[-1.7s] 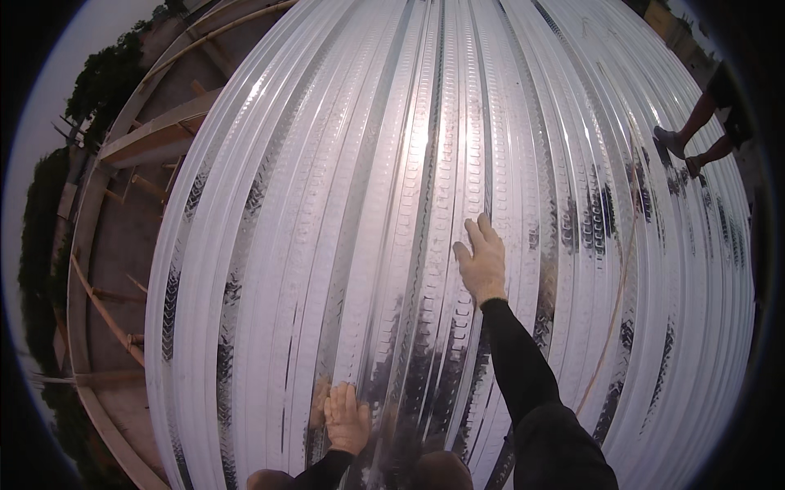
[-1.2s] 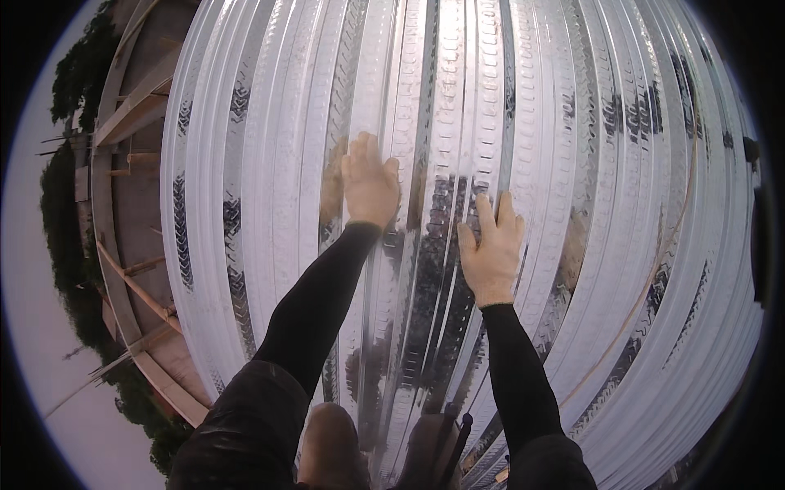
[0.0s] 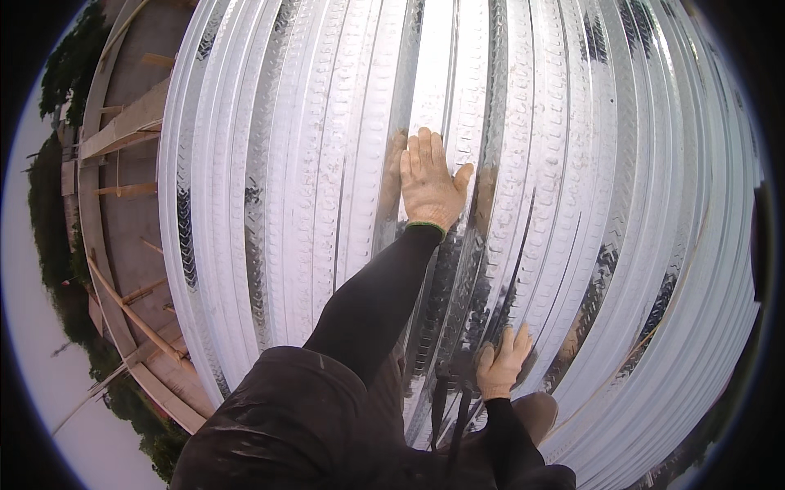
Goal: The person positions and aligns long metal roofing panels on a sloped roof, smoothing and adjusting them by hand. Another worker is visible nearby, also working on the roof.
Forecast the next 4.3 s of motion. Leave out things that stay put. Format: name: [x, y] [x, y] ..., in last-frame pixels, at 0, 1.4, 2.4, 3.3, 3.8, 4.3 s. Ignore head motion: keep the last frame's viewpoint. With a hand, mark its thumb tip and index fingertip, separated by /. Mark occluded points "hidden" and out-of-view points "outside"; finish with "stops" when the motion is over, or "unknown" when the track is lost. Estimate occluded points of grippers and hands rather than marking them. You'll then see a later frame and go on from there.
left hand: [468, 165]/[431, 131] [473, 192]/[437, 155] outside outside outside outside
right hand: [489, 344]/[508, 325] [353, 59]/[351, 35] [507, 47]/[518, 21] outside outside outside

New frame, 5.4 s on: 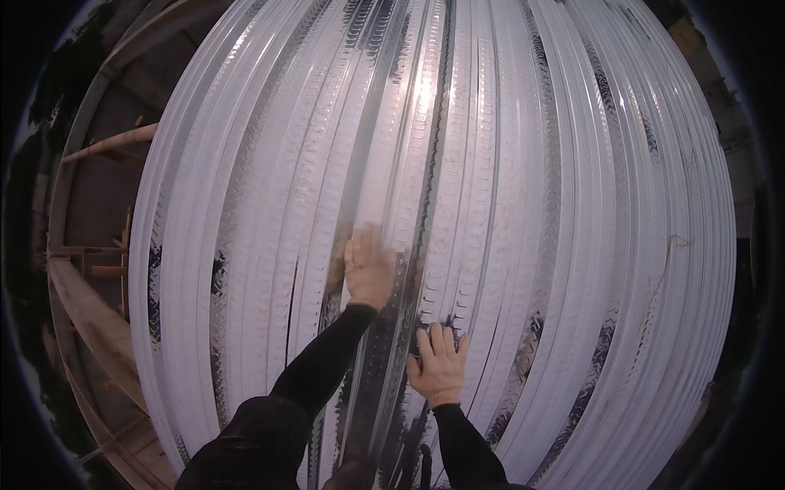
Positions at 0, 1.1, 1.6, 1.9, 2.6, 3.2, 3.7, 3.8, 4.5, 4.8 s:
left hand: [391, 251]/[375, 226] [404, 169]/[392, 149] [409, 181]/[396, 161] [411, 183]/[400, 165] [403, 183]/[392, 162] [397, 200]/[385, 180] [423, 56]/[412, 43] [426, 36]/[415, 26] [430, 26]/[419, 15] [432, 22]/[422, 11]
right hand: [411, 360]/[423, 332] [431, 193]/[431, 163] [333, 128]/[329, 112] [316, 103]/[314, 89] [473, 76]/[479, 63] [470, 82]/[477, 68] [469, 91]/[476, 77] [469, 91]/[476, 77] [473, 92]/[476, 84] outside

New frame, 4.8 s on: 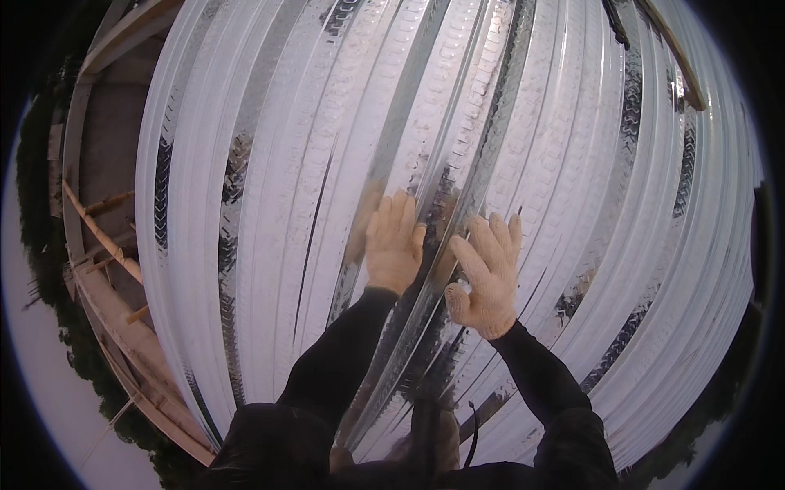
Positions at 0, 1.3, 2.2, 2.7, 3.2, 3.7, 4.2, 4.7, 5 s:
long wooden plank: [667, 40] [667, 40] [667, 40] [667, 40] [667, 40] [646, 0] outside [641, 76] [631, 88]
left hand: [422, 228]/[410, 196] [416, 238]/[403, 210] [491, 21]/outside [483, 5]/outside [479, 6]/outside [474, 5]/outside [477, 8]/outside [472, 4]/outside [471, 3]/outside
right hand: [439, 282]/[455, 241] [538, 84]/[553, 68] [533, 101]/[551, 82] [527, 101]/[545, 84] [523, 104]/[538, 89] [661, 53]/[675, 47] [652, 62]/[659, 68] [677, 207]/[677, 203] [683, 214]/[687, 233]

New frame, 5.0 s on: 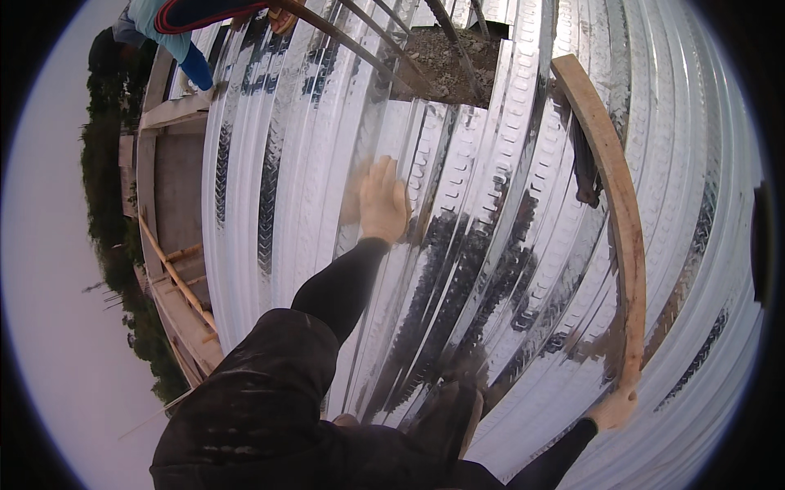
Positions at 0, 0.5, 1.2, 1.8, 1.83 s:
long wooden plank: [626, 214] [627, 218] [587, 235] [588, 197] [591, 197]
right hand: [637, 377]/[642, 390] [654, 319]/[644, 315] [720, 390]/[717, 357] [718, 273]/[686, 229] [717, 274]/[687, 225]

